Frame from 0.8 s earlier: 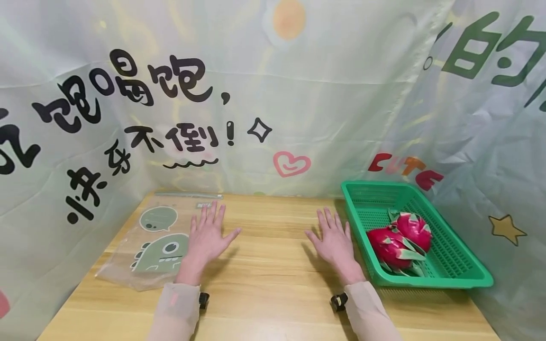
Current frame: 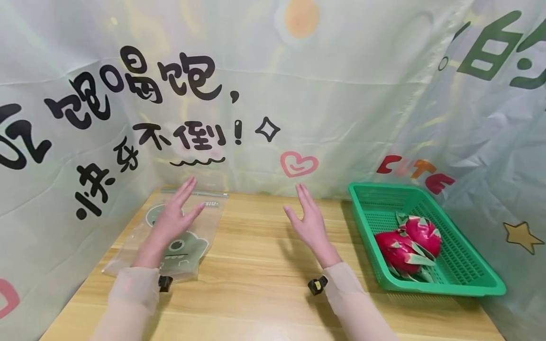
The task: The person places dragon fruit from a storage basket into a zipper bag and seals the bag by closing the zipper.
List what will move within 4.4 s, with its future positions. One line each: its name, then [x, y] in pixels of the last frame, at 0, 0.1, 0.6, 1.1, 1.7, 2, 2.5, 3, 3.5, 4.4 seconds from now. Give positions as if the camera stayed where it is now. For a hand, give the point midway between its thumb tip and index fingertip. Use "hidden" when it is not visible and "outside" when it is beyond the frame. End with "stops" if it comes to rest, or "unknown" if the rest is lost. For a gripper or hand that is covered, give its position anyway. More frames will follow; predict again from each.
clear zipper bag with green dinosaur print: [175, 242] [175, 242] [175, 242] [175, 242] [173, 228] [181, 230] [202, 233] [229, 231] [254, 231] [281, 240]
left hand: [203, 191] [196, 189] [173, 190] [164, 205] [167, 217] [173, 219] [186, 220] [203, 208] [221, 196] [246, 192]
right hand: [296, 196] [287, 194] [243, 199] [220, 212] [214, 223] [221, 225] [243, 220] [270, 213] [294, 208] [341, 202]

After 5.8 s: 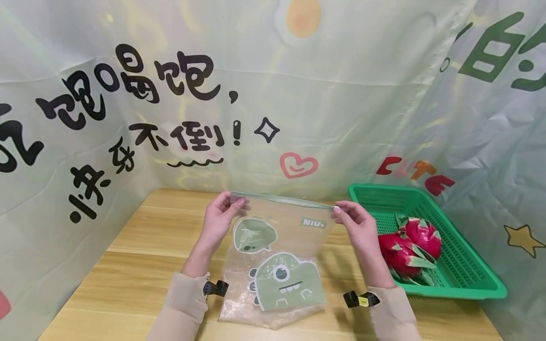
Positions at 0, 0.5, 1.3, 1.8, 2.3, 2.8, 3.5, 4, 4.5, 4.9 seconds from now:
clear zipper bag with green dinosaur print: [276, 258] [275, 259] [273, 255] [271, 244] [268, 244] [269, 244] [271, 234] [271, 223] [272, 220] [266, 231]
left hand: [248, 201] [251, 204] [256, 195] [271, 202] [286, 204] [283, 208] [251, 212] [249, 211] [264, 208] [270, 206]
right hand: [341, 207] [322, 196] [303, 214] [302, 207] [292, 213] [294, 213] [324, 209] [324, 211] [311, 208] [306, 212]

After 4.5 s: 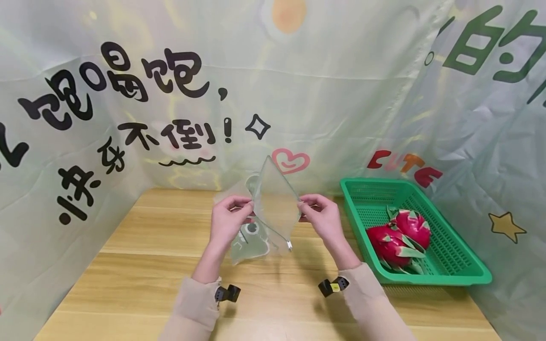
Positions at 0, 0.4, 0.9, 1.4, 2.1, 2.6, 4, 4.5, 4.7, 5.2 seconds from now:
clear zipper bag with green dinosaur print: [264, 216] [259, 227] [261, 228] stops
pink dragon fruit: [390, 245] [390, 245] [390, 245] [390, 245] [390, 245] [390, 245] [392, 238] [392, 226] [392, 220] [379, 205]
left hand: [256, 204] [262, 202] [266, 202] [268, 203] [271, 203] stops
right hand: [303, 203] [298, 207] [301, 205] [322, 199] [382, 210] [386, 229] [390, 237] [394, 223] [394, 215] [381, 199]

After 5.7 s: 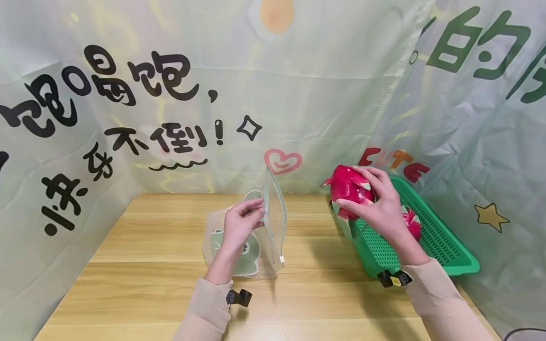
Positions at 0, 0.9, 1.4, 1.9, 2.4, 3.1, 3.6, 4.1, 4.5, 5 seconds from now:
clear zipper bag with green dinosaur print: [254, 233] [255, 234] [255, 235] [255, 238] [253, 237] [252, 237] [253, 238] [250, 246] [248, 250] [246, 254]
pink dragon fruit: [352, 190] [313, 169] [291, 167] [283, 178] [282, 188] [280, 196] [277, 201] [274, 207] [272, 212] [271, 218]
left hand: [268, 206] [271, 208] [271, 207] [268, 205] [262, 202] [253, 199] [254, 200] [258, 202] [260, 204] [262, 205]
right hand: [352, 183] [316, 157] [296, 154] [287, 166] [283, 177] [280, 186] [276, 192] [270, 201] [269, 205] [271, 208]

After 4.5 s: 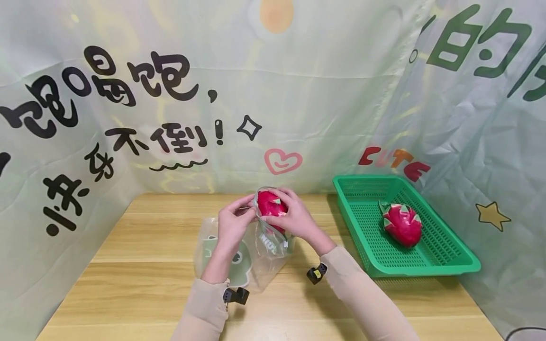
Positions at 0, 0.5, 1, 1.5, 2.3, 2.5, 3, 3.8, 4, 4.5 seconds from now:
clear zipper bag with green dinosaur print: [248, 250] [246, 254] [244, 256] [243, 257] [232, 257] [231, 258] [231, 257] [237, 247] [241, 244] [259, 236]
pink dragon fruit: [272, 211] [271, 218] [270, 221] [271, 222] [270, 227] [270, 227] [270, 227] [267, 224] [266, 222] [258, 225]
left hand: [260, 203] [262, 205] [261, 205] [262, 203] [264, 204] [264, 204] [264, 204] [259, 202] [255, 202] [246, 194]
right hand: [269, 204] [272, 207] [268, 211] [270, 208] [288, 212] [288, 221] [285, 229] [288, 232] [291, 225] [301, 200]

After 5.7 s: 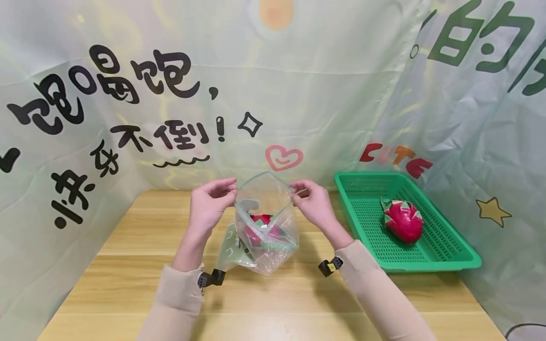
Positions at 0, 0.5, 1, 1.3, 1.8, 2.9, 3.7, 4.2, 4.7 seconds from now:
clear zipper bag with green dinosaur print: [261, 230] [263, 238] [264, 240] [262, 239] [251, 213] [261, 220] stops
pink dragon fruit: [262, 230] [263, 231] [263, 233] [259, 237] [247, 236] [249, 245] stops
left hand: [239, 188] [244, 205] [249, 222] [242, 215] [222, 166] [247, 181] stops
right hand: [295, 191] [290, 207] [301, 205] [307, 199] [301, 171] [325, 174] [409, 190] [406, 208] [404, 215]

